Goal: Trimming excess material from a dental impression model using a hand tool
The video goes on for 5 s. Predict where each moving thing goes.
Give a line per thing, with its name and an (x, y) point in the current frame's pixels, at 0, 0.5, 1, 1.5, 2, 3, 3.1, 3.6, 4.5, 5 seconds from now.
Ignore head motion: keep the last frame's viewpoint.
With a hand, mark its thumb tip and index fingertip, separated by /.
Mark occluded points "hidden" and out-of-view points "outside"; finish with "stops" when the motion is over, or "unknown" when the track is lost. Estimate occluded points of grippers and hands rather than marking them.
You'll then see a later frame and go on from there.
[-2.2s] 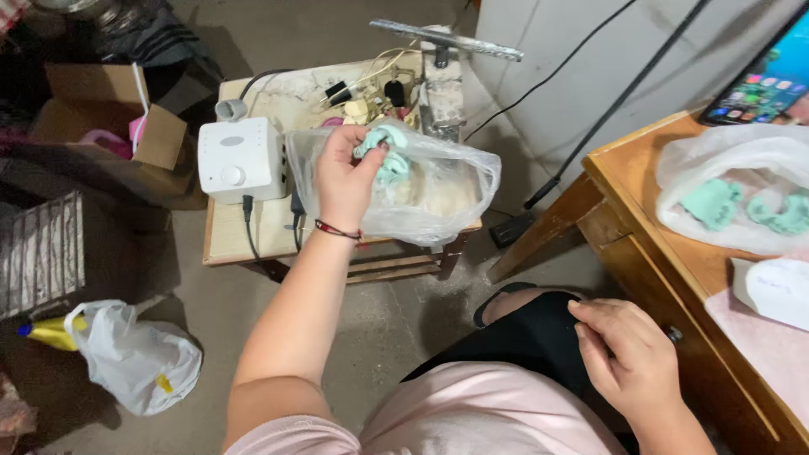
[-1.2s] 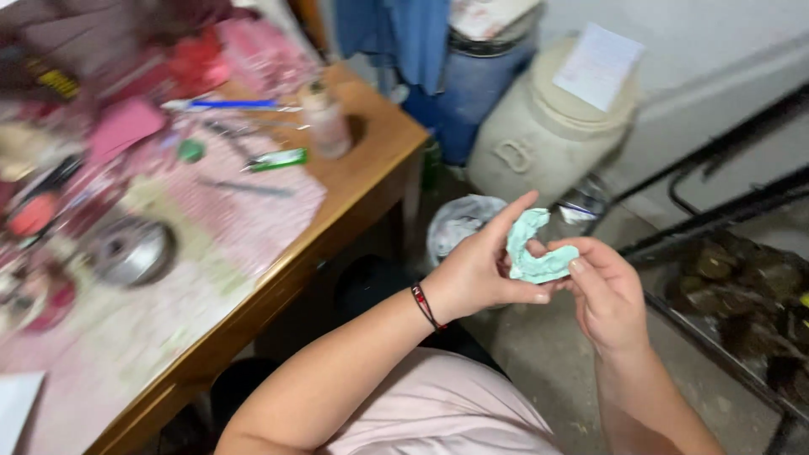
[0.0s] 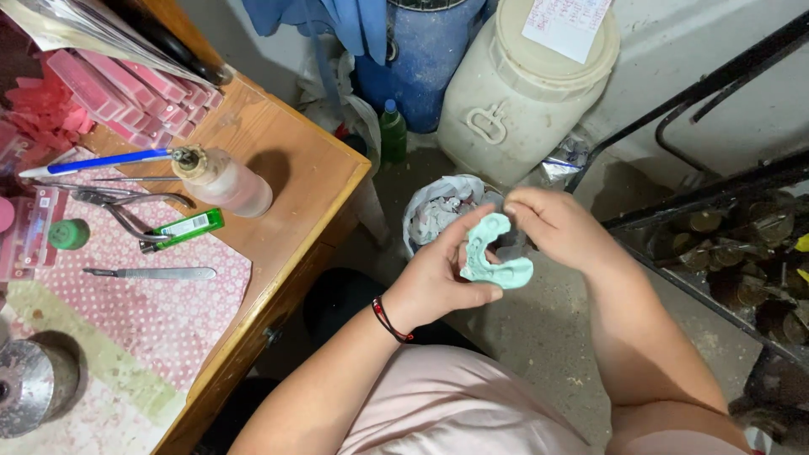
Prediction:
mint green horseshoe dental impression: (490, 258) (478, 237) (502, 248) (467, 233) (468, 236) (477, 241) (477, 243) (482, 246) (453, 233) (452, 232)
left hand: (498, 296)/(488, 211) (507, 279)/(468, 188) (500, 264)/(494, 224) (482, 236)/(473, 219) (482, 238)/(477, 226) (487, 249)/(485, 233) (487, 252)/(486, 232) (490, 255)/(486, 242) (461, 241)/(458, 221) (462, 238)/(458, 224)
right hand: (511, 202)/(503, 215) (509, 235)/(507, 257) (513, 206)/(501, 231) (490, 218)/(487, 258) (500, 208)/(491, 211) (506, 224)/(503, 216) (516, 225)/(516, 211) outside (523, 309)/(483, 264) (523, 296)/(487, 271)

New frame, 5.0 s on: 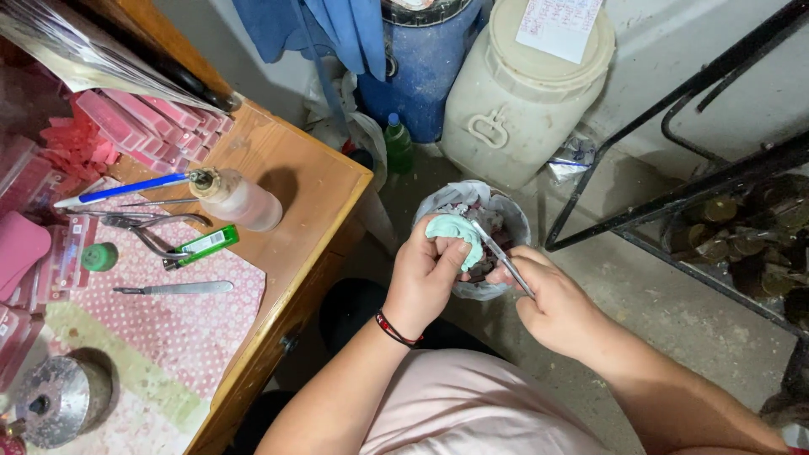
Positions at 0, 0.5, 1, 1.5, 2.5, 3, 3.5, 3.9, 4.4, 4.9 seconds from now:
mint green horseshoe dental impression: (456, 236) (470, 243) (473, 247) (480, 255) (462, 237) (461, 245) (453, 234) (440, 228) (441, 230) (451, 233)
steel cutting pliers: (502, 258) (513, 250) (510, 255) (507, 255) (518, 238) (515, 233) (515, 241) (498, 262) (496, 256) (503, 254)
left hand: (466, 242)/(462, 229) (476, 252)/(474, 239) (475, 254)/(473, 242) (483, 265)/(482, 255) (470, 242)/(458, 214) (469, 246)/(455, 221) (456, 237)/(448, 222) (442, 231)/(426, 222) (452, 231)/(437, 222) (454, 238)/(442, 228)
right hand: (530, 297)/(493, 274) (552, 292)/(506, 254) (547, 291)/(511, 270) (539, 293)/(506, 268) (492, 279)/(489, 247) (482, 267)/(482, 235) (513, 280)/(489, 252) (517, 309)/(478, 256) (511, 294)/(483, 264) (531, 287)/(499, 261)

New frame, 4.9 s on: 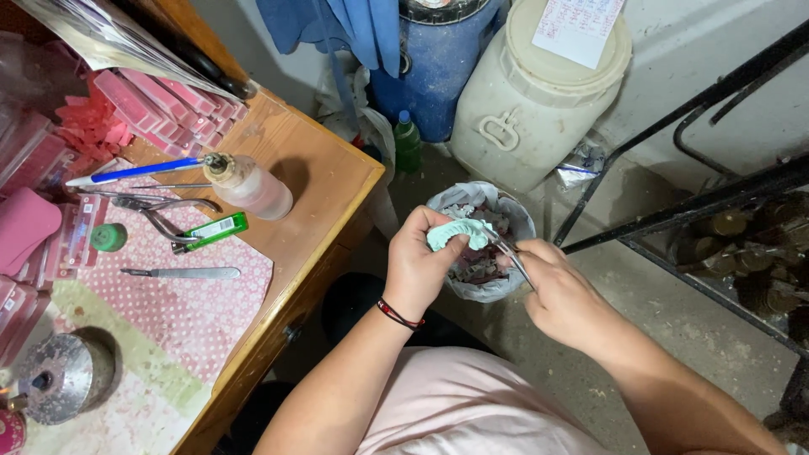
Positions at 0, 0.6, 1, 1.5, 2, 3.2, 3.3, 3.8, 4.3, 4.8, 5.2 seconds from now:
mint green horseshoe dental impression: (460, 233) (465, 237) (471, 245) (471, 251) (453, 226) (504, 262) (501, 261) (484, 248) (488, 250) stops
steel cutting pliers: (511, 257) (510, 253) (510, 256) (507, 257) (511, 248) (533, 223) (528, 223) (546, 249) (534, 249) (530, 255) (526, 256)
left hand: (463, 238)/(451, 227) (467, 242)/(458, 233) (475, 252)/(470, 241) (476, 260)/(470, 247) (459, 231)/(450, 224) (520, 301)/(509, 207) (520, 296)/(512, 209) (501, 286)/(486, 202) (497, 279)/(485, 202) (498, 280)/(489, 206) (494, 283)/(491, 211)
right hand: (537, 290)/(506, 263) (536, 288)/(514, 263) (539, 287)/(514, 262) (538, 291)/(511, 269) (560, 283)/(528, 251) (515, 248)/(519, 237) (512, 249)/(516, 236) (581, 286)/(533, 243) (571, 292)/(528, 246) (564, 291)/(523, 267) (560, 286)/(526, 276)

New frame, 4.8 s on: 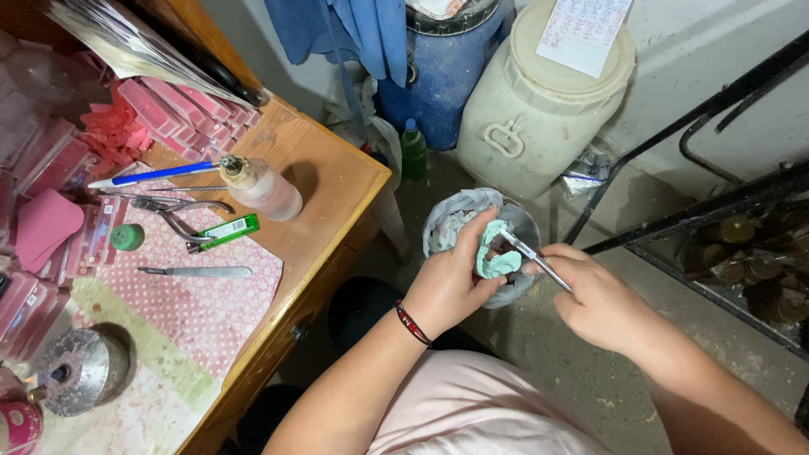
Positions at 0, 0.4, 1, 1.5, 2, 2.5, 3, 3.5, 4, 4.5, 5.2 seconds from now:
mint green horseshoe dental impression: (493, 253) (490, 256) (487, 254) (481, 248) (478, 245) (488, 253) (483, 251) (484, 257) (484, 258) (490, 262) (482, 253)
steel cutting pliers: (532, 258) (528, 259) (524, 255) (531, 243) (544, 242) (528, 255) (521, 254) (524, 258) (516, 265) (521, 263) (532, 244)
left hand: (500, 282)/(491, 209) (497, 285)/(493, 214) (494, 280)/(489, 207) (498, 282)/(484, 202) (490, 273)/(481, 196) (484, 280)/(497, 207) (481, 277)/(489, 205) (493, 288)/(499, 206) (493, 295)/(499, 212) (490, 296)/(507, 217) (493, 289)/(496, 211)
right hand: (566, 294)/(526, 270) (562, 289)/(528, 279) (566, 286)/(533, 282) (591, 273)/(552, 239) (601, 274)/(561, 243) (592, 283)/(544, 254) (583, 276)/(555, 263) (583, 272)/(536, 255) (573, 284)/(539, 267) (583, 276)/(522, 260) (579, 265)/(534, 264)

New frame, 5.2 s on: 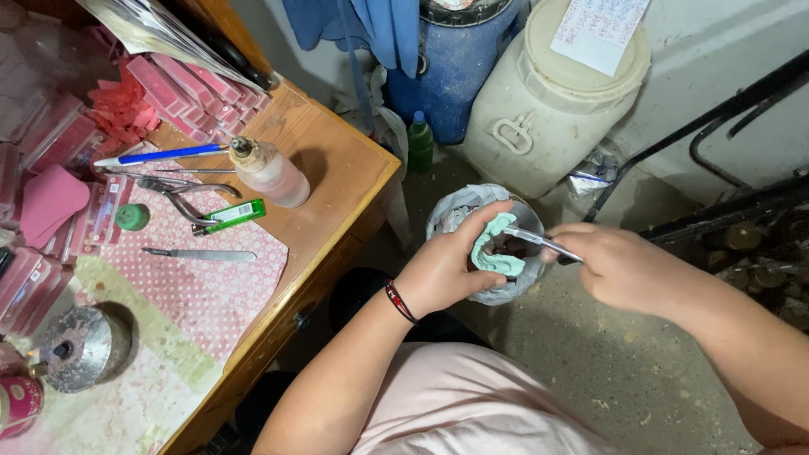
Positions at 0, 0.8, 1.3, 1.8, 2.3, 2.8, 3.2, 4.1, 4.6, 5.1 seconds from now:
mint green horseshoe dental impression: (492, 249) (498, 247) (498, 246) (486, 238) (493, 236) (525, 242) (517, 233) (494, 261) outside outside
steel cutting pliers: (541, 241) (537, 251) (533, 252) (533, 238) (555, 226) (567, 236) (728, 188) hidden hidden hidden
wooden desk drawer: (300, 312) (300, 312) (300, 312) (300, 312) (300, 312) (300, 312) (300, 312) (300, 312) (300, 312) (320, 303)
left hand: (501, 285)/(508, 206) (496, 266)/(499, 202) (490, 267)/(497, 200) (502, 272)/(487, 190) (516, 272)/(502, 188) (532, 274)/(534, 200) (532, 270)/(531, 196) (517, 304)/(499, 209) outside/(207, 422) outside
right hand: (588, 265)/(542, 263) (587, 289)/(524, 257) (565, 283)/(533, 278) (580, 281)/(537, 239) (593, 247)/(575, 209) (609, 259)/(592, 221) (765, 245)/(760, 198) unknown

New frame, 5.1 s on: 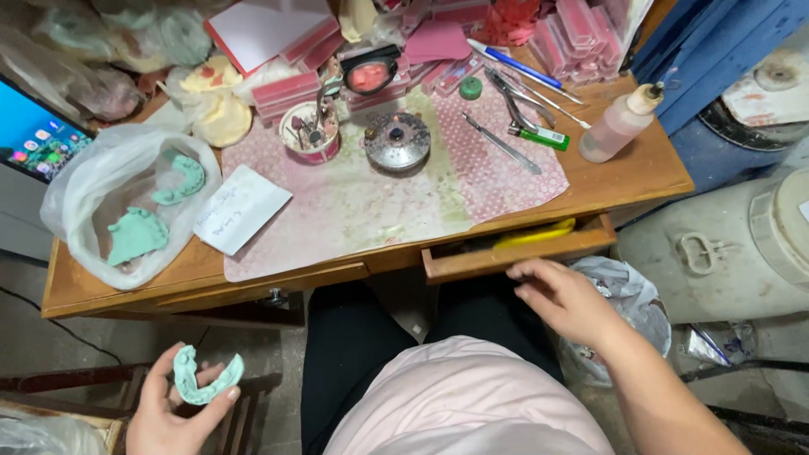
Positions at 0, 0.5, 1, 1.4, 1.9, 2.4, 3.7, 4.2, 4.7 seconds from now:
mint green horseshoe dental impression: (202, 382) (250, 337) (344, 304) (371, 298) (402, 270) (483, 247) (776, 310) (738, 316) (748, 329)
wooden desk drawer: (518, 249) (527, 290) (527, 290) (527, 290) (527, 290) (547, 239) (538, 239) stops
yellow utility knife: (536, 234) (536, 234) (533, 312) (538, 304) (646, 363) (573, 295) (756, 324) (733, 323) (737, 340)
left hand: (234, 385)/(189, 349) (287, 353)/(235, 292) (368, 332)/(331, 253) (380, 327)/(367, 249) (423, 304)/(397, 218) (495, 279)/(490, 196) (769, 343)/outside (725, 346)/(778, 288) (732, 354)/(805, 309)
right hand: (523, 293)/(512, 278) (546, 303)/(547, 303) (558, 307)/(555, 304) (574, 302)/(559, 299) (628, 382)/(625, 349) (562, 298)/(556, 296) (753, 383)/(741, 343) (701, 379)/(732, 344) (736, 399)/(730, 365)

